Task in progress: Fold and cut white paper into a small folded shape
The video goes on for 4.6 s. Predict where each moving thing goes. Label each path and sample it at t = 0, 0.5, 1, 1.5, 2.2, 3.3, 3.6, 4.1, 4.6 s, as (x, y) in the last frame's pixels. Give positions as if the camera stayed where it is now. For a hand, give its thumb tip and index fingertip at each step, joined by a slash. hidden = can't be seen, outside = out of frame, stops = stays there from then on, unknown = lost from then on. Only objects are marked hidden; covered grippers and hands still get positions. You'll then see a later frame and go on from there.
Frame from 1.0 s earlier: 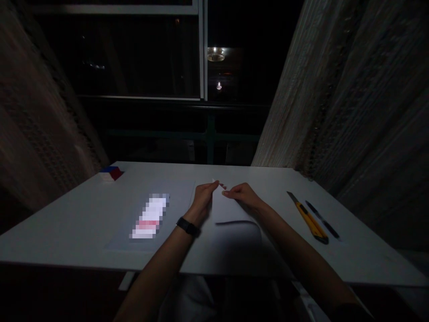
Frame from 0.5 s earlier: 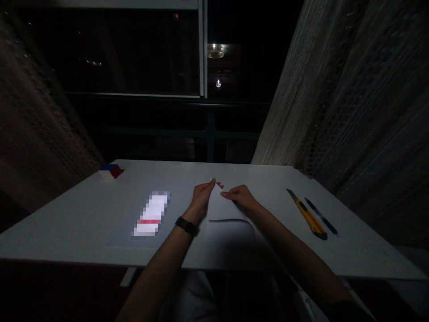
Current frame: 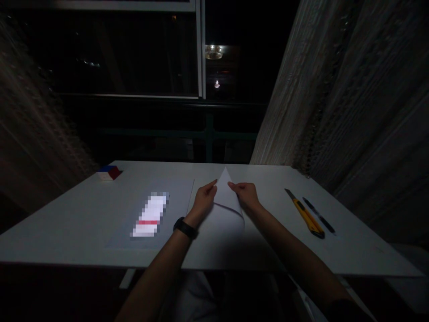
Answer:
folded white paper: (227, 201) (225, 201) (222, 201) (222, 201) (220, 200) (219, 200) (218, 198) (217, 198) (215, 202)
left hand: (218, 187)/(219, 180) (218, 187)/(218, 181) (215, 186)/(215, 181) (214, 186)/(215, 181) (211, 184)/(211, 179) (207, 182)/(207, 177) (205, 182)/(204, 177) (205, 181)/(204, 177) (207, 181)/(207, 185)
right hand: (229, 184)/(230, 191) (229, 184)/(229, 191) (226, 186)/(228, 195) (225, 187)/(230, 197) (224, 189)/(227, 198) (224, 191)/(231, 200) (224, 190)/(231, 200) (224, 191)/(231, 201) (225, 196)/(234, 204)

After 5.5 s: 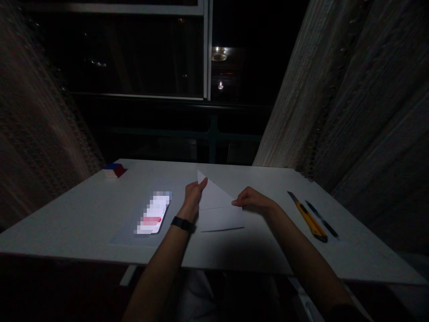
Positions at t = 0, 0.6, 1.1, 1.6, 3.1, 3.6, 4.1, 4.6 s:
folded white paper: (218, 206) (219, 206) (223, 207) (221, 209) (246, 213) (239, 225) (238, 226) (247, 220)
left hand: (209, 179)/(209, 185) (210, 180)/(210, 185) (220, 185)/(220, 189) (219, 188)/(217, 189) (225, 197)/(224, 198) (231, 214)/(230, 217) (232, 212)/(223, 217) (231, 213)/(228, 216)
right hand: (234, 204)/(241, 210) (244, 192)/(243, 199) (226, 197)/(226, 199) (227, 200)/(226, 202) (247, 199)/(248, 201) (244, 213)/(243, 212) (234, 210)/(230, 211) (245, 204)/(244, 206)

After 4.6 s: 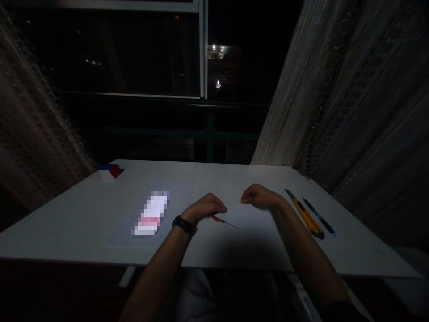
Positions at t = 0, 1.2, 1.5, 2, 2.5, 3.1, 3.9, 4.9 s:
folded white paper: (245, 218) (243, 224) (243, 225) (240, 219) (240, 208) (233, 185) (222, 188) (234, 198)
left hand: (229, 212)/(226, 215) (228, 212)/(228, 213) (227, 214)/(227, 214) (222, 210)/(222, 210) (224, 204)/(220, 207) (219, 186)/(220, 190) (218, 187)/(217, 186) (224, 198)/(222, 196)
right hand: (243, 203)/(242, 205) (234, 210)/(233, 212) (240, 212)/(238, 213) (260, 204)/(258, 206) (247, 192)/(251, 196) (247, 180)/(249, 177) (234, 186)/(229, 184) (239, 199)/(231, 186)

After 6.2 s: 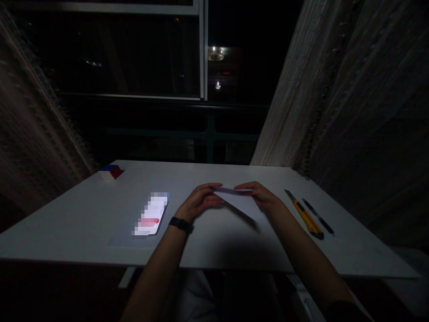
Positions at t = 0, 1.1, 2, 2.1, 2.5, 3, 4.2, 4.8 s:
folded white paper: (240, 201) (221, 193) (228, 202) (230, 196) (229, 193) (230, 196) (224, 204) (242, 185)
left hand: (215, 192)/(221, 186) (215, 183)/(218, 185) (231, 198)/(228, 199) (228, 195)/(226, 197) (222, 193)/(225, 191) (228, 196)/(227, 197) stops
right hand: (241, 196)/(235, 190) (232, 194)/(223, 186) (227, 189)/(225, 191) (228, 187)/(227, 189) (233, 188)/(232, 186) (234, 186)/(235, 187) (228, 186)/(231, 194) (245, 177)/(243, 180)

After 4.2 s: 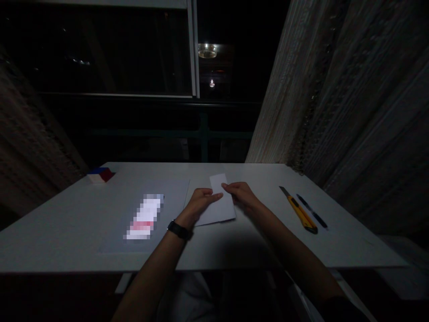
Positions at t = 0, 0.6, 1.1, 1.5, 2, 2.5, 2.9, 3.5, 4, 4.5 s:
folded white paper: (219, 203) (236, 183) (226, 168) (232, 168) (233, 166) (234, 168) (228, 166) (234, 216) (228, 215) (217, 218)
left hand: (223, 195)/(220, 199) (222, 193)/(221, 196) (220, 190)/(216, 186) (223, 199)/(219, 194) (225, 200)/(220, 197) (219, 189)/(219, 194) (212, 185)/(212, 185) (219, 203)/(219, 205) (215, 188)/(213, 193) (200, 181)/(202, 182)
right hand: (223, 184)/(226, 193) (240, 175)/(238, 178) (226, 182)/(224, 185) (239, 175)/(235, 177) (238, 175)/(237, 174) (232, 179)/(233, 176) (242, 174)/(246, 171) (226, 206)/(224, 205) (217, 198)/(222, 202) (223, 206)/(228, 209)

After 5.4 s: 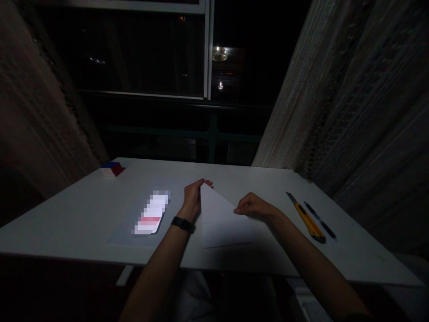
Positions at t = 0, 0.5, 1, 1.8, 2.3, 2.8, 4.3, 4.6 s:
folded white paper: (222, 221) (223, 221) (226, 216) (223, 217) (226, 217) (234, 215) (223, 195) (225, 193)
right hand: (237, 213)/(240, 216) (239, 214)/(244, 217) (241, 210)/(243, 212) (243, 219)/(247, 220) (245, 218)/(247, 219) (252, 211)/(254, 213) (242, 192)/(246, 200) (244, 187)/(248, 196)

